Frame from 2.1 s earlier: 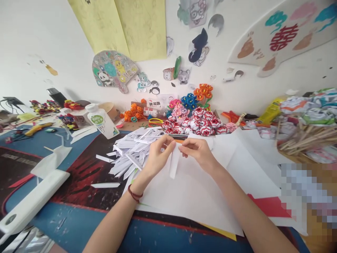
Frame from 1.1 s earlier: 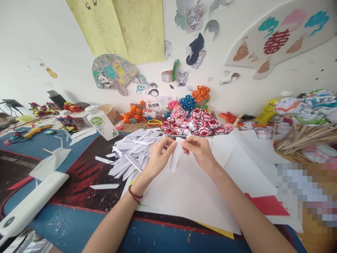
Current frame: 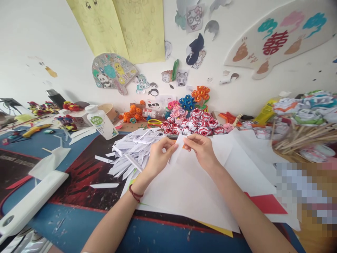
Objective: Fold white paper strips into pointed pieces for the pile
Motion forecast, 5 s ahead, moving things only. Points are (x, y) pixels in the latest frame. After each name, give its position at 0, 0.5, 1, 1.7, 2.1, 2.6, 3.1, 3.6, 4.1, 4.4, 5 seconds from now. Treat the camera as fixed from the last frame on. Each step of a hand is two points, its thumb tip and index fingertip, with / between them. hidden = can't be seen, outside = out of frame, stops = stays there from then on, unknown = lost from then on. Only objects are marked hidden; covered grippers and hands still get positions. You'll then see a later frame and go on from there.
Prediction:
white paper strip: (177, 149) (177, 149) (179, 146) (184, 141) (183, 142) (180, 144) (177, 146) (182, 146) (183, 144) (182, 147) (177, 152)
left hand: (178, 145)/(176, 147) (177, 144)/(179, 147) (178, 146)/(177, 152) (177, 145)/(179, 151) (176, 145)/(176, 153) (173, 143)/(173, 149) (173, 144)/(175, 151) (182, 149)/(183, 146) (182, 151)/(184, 147) (178, 148)/(183, 148) (173, 144)/(171, 151)
right hand: (185, 139)/(185, 142) (185, 139)/(185, 142) (187, 138)/(187, 141) (192, 134)/(193, 136) (192, 135)/(193, 135) (188, 137)/(189, 141) (184, 139)/(183, 142) (183, 141)/(179, 139) (184, 141)/(179, 138) (185, 140)/(180, 141) (178, 145)/(176, 146)

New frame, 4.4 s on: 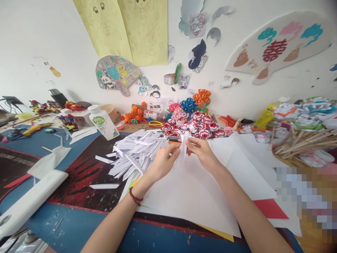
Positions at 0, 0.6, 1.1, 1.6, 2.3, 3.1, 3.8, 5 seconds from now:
white paper strip: (184, 148) (179, 154) (182, 157) (183, 153) stops
left hand: (180, 150)/(184, 150) (174, 145)/(172, 152) (174, 146)/(173, 149) (173, 146)/(174, 143) (175, 141)/(174, 144) (181, 148)/(175, 150) (176, 145)/(175, 145) (177, 147)/(177, 147)
right hand: (186, 142)/(181, 143) (180, 146)/(177, 148) (180, 146)/(176, 147) (179, 149)/(175, 143) (180, 148)/(178, 145) (179, 149)/(177, 150) (181, 148)/(177, 145) (181, 149)/(178, 147)

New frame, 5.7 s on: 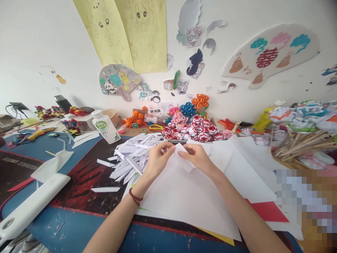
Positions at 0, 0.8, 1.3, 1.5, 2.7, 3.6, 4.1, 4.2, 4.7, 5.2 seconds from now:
white paper strip: (183, 157) (183, 164) (182, 168) (184, 165) (181, 139) (179, 139) (181, 141) (179, 141) (179, 139) (182, 139)
left hand: (174, 148)/(175, 149) (174, 150)/(176, 153) (175, 151)/(175, 155) (175, 151)/(176, 155) (171, 143)/(170, 145) (180, 154)/(180, 157) (174, 155)/(178, 155) (174, 154)/(178, 155) (175, 150)/(175, 149) (175, 150)/(175, 149)
right hand: (179, 153)/(177, 151) (177, 155)/(175, 152) (176, 153)/(176, 155) (178, 151)/(178, 154) (180, 150)/(178, 150) (180, 147)/(179, 150) (181, 150)/(187, 157) (181, 151)/(185, 157) (180, 151)/(179, 154) (180, 151)/(178, 154)

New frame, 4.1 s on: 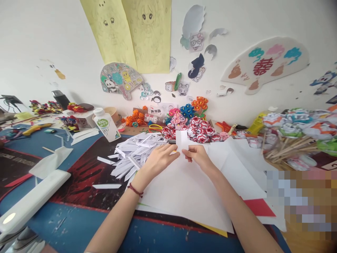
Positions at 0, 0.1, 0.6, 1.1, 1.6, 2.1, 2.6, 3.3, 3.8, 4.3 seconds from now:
left hand: (175, 155)/(179, 154) (175, 154)/(178, 154) (176, 149)/(176, 149) (175, 149)/(176, 149) (176, 149)/(177, 150) (176, 150)/(177, 151) (178, 148)/(176, 147) (181, 151)/(177, 158) (177, 149)/(176, 150) (180, 152)/(177, 157)
right hand: (181, 150)/(186, 157) (181, 151)/(185, 157) (181, 151)/(179, 154) (181, 151)/(178, 153) (180, 152)/(179, 153) (182, 152)/(179, 152) (182, 151)/(181, 151) stops

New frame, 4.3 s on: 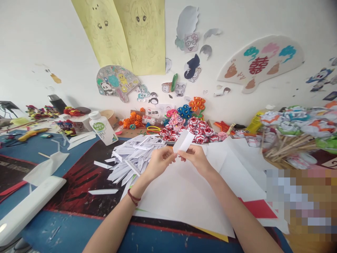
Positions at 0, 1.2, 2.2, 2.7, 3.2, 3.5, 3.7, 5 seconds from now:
white paper strip: (184, 142) (174, 157) (180, 156) (180, 158) (181, 159) (181, 159) (181, 159) (182, 165)
left hand: (178, 154)/(175, 160) (167, 149)/(168, 148) (172, 148)/(173, 150) (172, 149)/(172, 151) (173, 151)/(175, 151) (173, 150)/(173, 151) (172, 150)/(174, 152) (172, 152)/(174, 154)
right hand: (179, 152)/(180, 154) (172, 157)/(170, 158) (178, 155)/(173, 152) (177, 155)/(171, 151) (177, 156)/(173, 155) (177, 156)/(176, 158) (177, 157)/(175, 158) (176, 158)/(174, 158)

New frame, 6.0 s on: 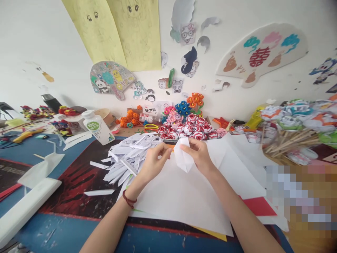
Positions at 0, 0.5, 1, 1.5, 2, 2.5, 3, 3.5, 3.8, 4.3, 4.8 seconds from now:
white paper strip: (184, 155) (179, 161) (177, 162) (179, 159) (176, 143) (171, 142) (176, 141) (172, 142) (173, 139) (176, 139) (177, 140)
left hand: (172, 149)/(170, 156) (171, 151)/(169, 156) (167, 155)/(167, 158) (171, 151)/(171, 152) (169, 147)/(167, 149) (173, 155)/(173, 156) (168, 150)/(168, 153) (168, 152)/(174, 153) (170, 150)/(172, 141) (169, 148)/(169, 151) (170, 149)/(169, 153)
right hand: (181, 145)/(180, 146) (174, 153)/(173, 153) (173, 152)/(172, 153) (173, 154)/(171, 153) (172, 151)/(170, 152) (176, 147)/(177, 152) (179, 143)/(180, 149) (178, 145)/(178, 151) (176, 148)/(174, 149) (174, 150)/(171, 147) (174, 150)/(172, 152)

